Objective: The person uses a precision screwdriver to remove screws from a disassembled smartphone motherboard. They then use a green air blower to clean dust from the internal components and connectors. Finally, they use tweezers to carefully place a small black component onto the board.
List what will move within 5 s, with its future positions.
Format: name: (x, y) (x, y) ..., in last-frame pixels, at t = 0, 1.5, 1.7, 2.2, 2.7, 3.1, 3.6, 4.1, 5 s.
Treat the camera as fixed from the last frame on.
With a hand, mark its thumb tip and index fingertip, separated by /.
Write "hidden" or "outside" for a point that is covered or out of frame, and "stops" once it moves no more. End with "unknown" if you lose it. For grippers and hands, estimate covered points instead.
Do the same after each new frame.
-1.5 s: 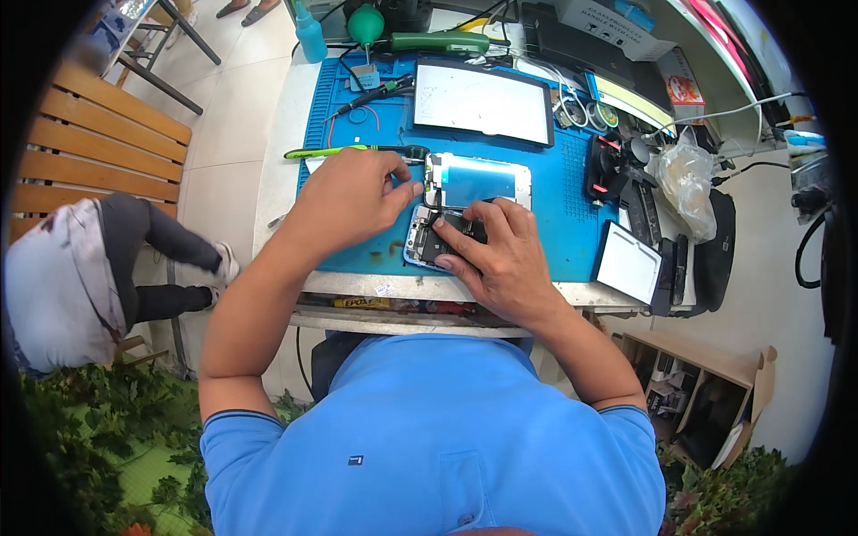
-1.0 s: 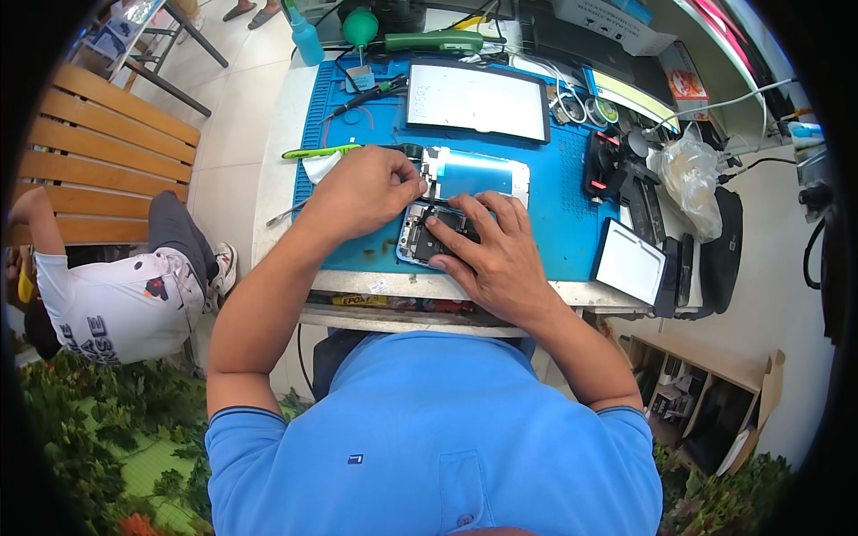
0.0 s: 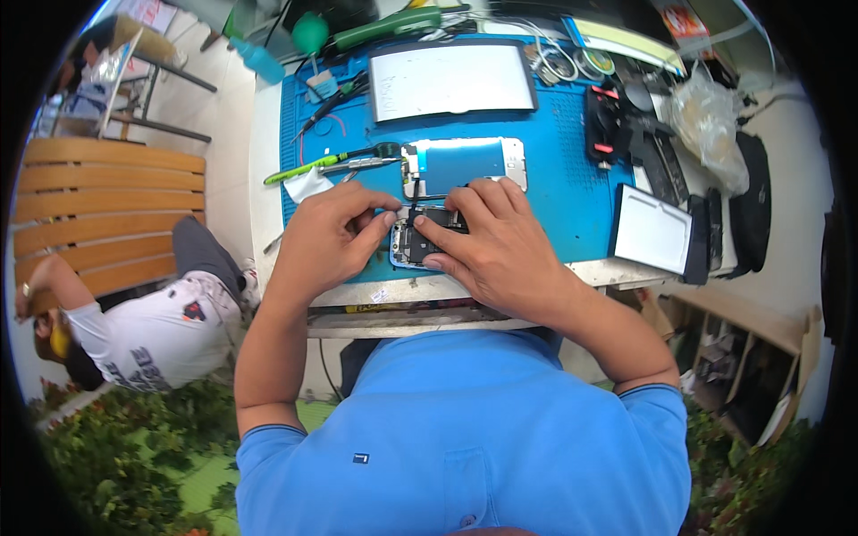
black and green precision screwdriver: (338, 99) (338, 99) (338, 99) (338, 99) (332, 98) (295, 80) (342, 26) (351, 32) (322, 44)
left hand: (388, 220)/(392, 206) (299, 185)/(300, 166) (295, 168)/(297, 153) (289, 221)/(285, 206) (322, 115)/(321, 93) (299, 101)/(295, 81) (370, 45)/(343, 17) (376, 58)/outside (366, 57)/(289, 7)

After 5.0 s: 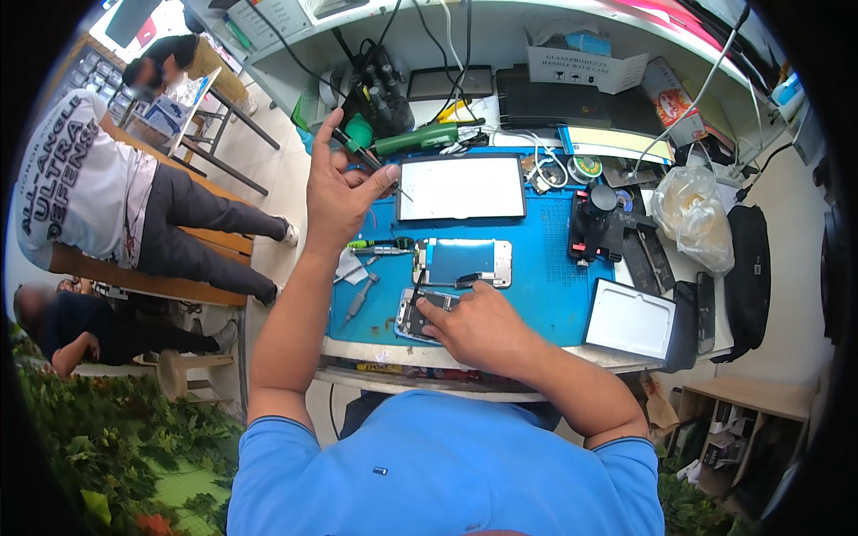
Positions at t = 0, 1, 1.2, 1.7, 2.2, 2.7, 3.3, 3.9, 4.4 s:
black and green precision screwdriver: (362, 154) (370, 232) (370, 231) (339, 243) (293, 282) (293, 290) (291, 283) stops
left hand: (393, 168)/(341, 115) (410, 255)/(356, 184) (410, 255)/(356, 185) (374, 257)/(319, 197) (317, 279)/(270, 254) (325, 290)/(270, 264) (316, 275)/(275, 253) (320, 270)/(283, 254) (314, 273)/(276, 255)

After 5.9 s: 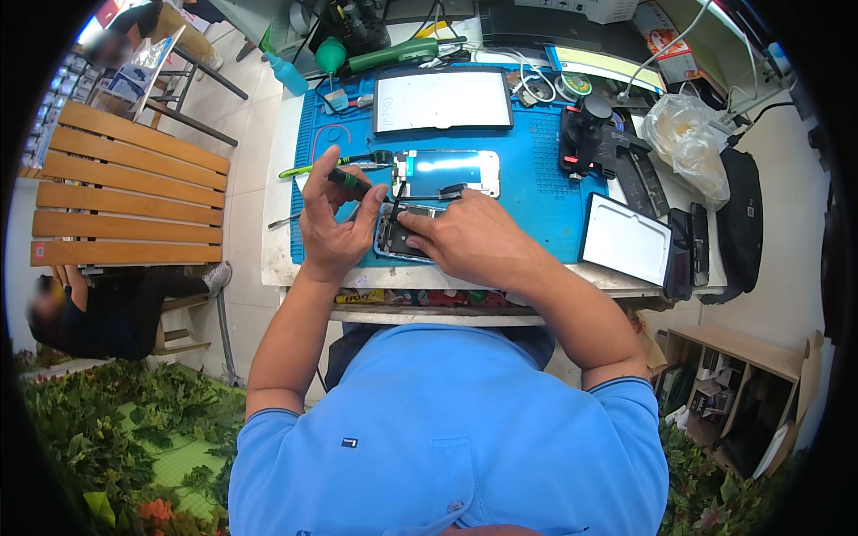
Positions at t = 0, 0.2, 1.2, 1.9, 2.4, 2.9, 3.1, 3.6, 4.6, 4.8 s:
black and green precision screwdriver: (351, 182) (353, 181) (372, 187) (370, 180) (370, 177) (368, 178) (370, 178) (372, 180) (375, 180) (380, 181)
left hand: (384, 193)/(333, 146) (384, 193)/(335, 146) (388, 203)/(383, 152) (372, 197)/(373, 148) (376, 194)/(379, 152) (375, 200)/(379, 152) (377, 201)/(383, 155) (380, 195)/(387, 155) (386, 198)/(392, 160) (387, 199)/(395, 162)

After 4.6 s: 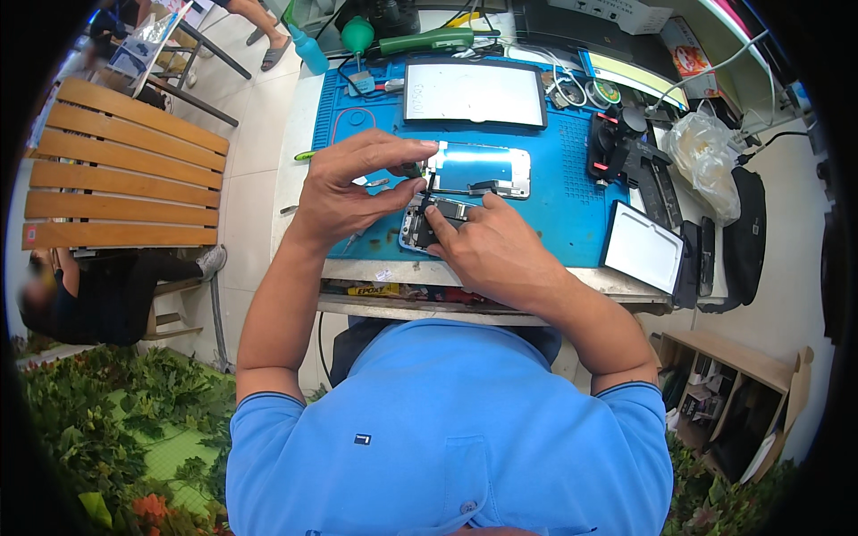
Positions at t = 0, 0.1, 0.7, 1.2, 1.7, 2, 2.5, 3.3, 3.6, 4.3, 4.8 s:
black and green precision screwdriver: (409, 170) (413, 172) (413, 170) (417, 171) (399, 154) (297, 92) (370, 186) (364, 194) stops
silver precision screwdriver: (353, 241) (353, 241) (353, 241) (353, 241) (353, 241) (353, 241) (353, 241) (397, 38) (406, 43) (335, 112) (315, 223)
left hand: (417, 190)/(431, 151) (418, 191)/(434, 153) (424, 186)/(436, 148) (423, 188)/(439, 148) (403, 179)/(375, 100) (333, 118)/(307, 70) (351, 210)/(351, 183) (402, 62)/(385, 22) (409, 70)/(398, 20) (353, 127)/(312, 72) (334, 222)/(281, 190)
right hand: (439, 252)/(440, 209) (438, 252)/(440, 209) (431, 251)/(436, 210) (436, 251)/(438, 211) (440, 250)/(436, 212) (444, 248)/(437, 214) (447, 248)/(442, 215) (442, 250)/(437, 219) (442, 251)/(438, 219) (447, 243)/(442, 215) (471, 206)/(471, 199)

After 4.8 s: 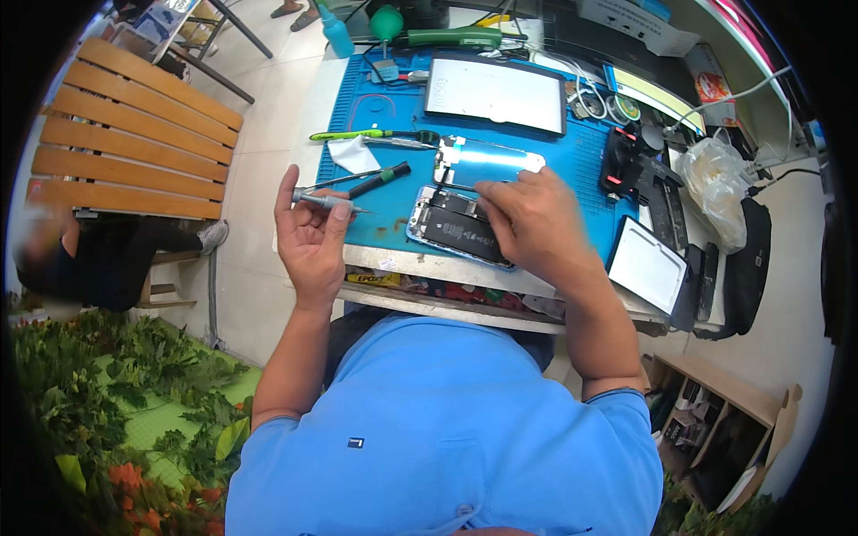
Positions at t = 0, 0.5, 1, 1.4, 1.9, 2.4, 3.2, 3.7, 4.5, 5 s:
silver precision screwdriver: (326, 202) (326, 204) (328, 205) (327, 206) (325, 206) (326, 208) (360, 202) (355, 204) stops
left hand: (344, 206)/(294, 167) (341, 208)/(300, 173) (340, 208)/(300, 172) (339, 208)/(299, 172) (341, 208)/(299, 173) (349, 207)/(303, 173) (380, 179)/(347, 174) (379, 184)/(341, 177) (378, 190)/(336, 181) (382, 191)/(340, 182)
right hand: (483, 204)/(484, 197) (491, 192)/(488, 182) (494, 191)/(492, 181) (495, 190)/(493, 179) (477, 204)/(475, 195) (426, 251)/(425, 239) (415, 250)/(420, 236) (419, 242)/(417, 235) (422, 239)/(415, 228) (421, 239)/(415, 227)

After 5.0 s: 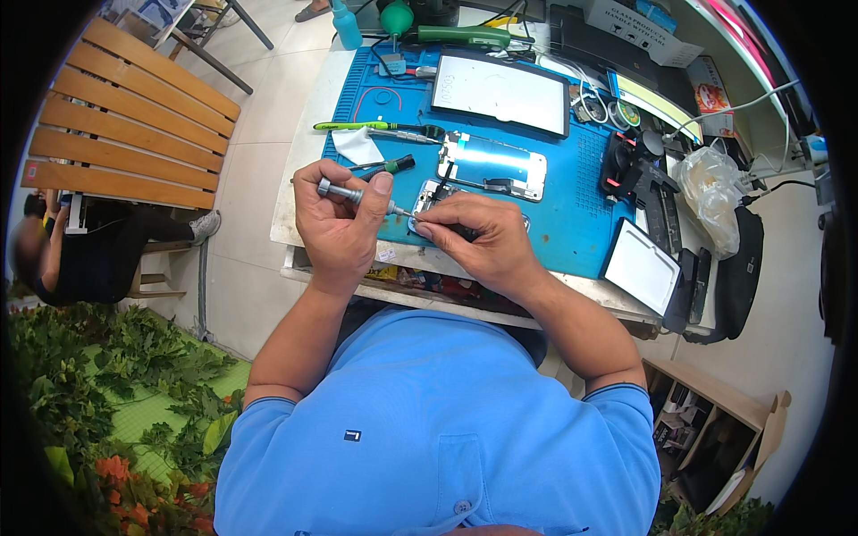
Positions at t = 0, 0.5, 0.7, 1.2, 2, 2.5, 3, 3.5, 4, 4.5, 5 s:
silver precision screwdriver: (357, 197) (356, 198) (350, 198) (351, 198) (353, 197) (349, 197) (312, 196) (314, 197) (378, 162) (420, 172) (421, 171)
left hand: (386, 182)/(344, 171) (384, 183)/(343, 171) (376, 180)/(337, 170) (377, 181)/(337, 170) (378, 181)/(340, 169) (374, 180)/(336, 168) (320, 187)/(296, 174) (323, 192)/(296, 171) (398, 173)/(355, 104) (443, 183)/(426, 123) (446, 188)/(432, 129)

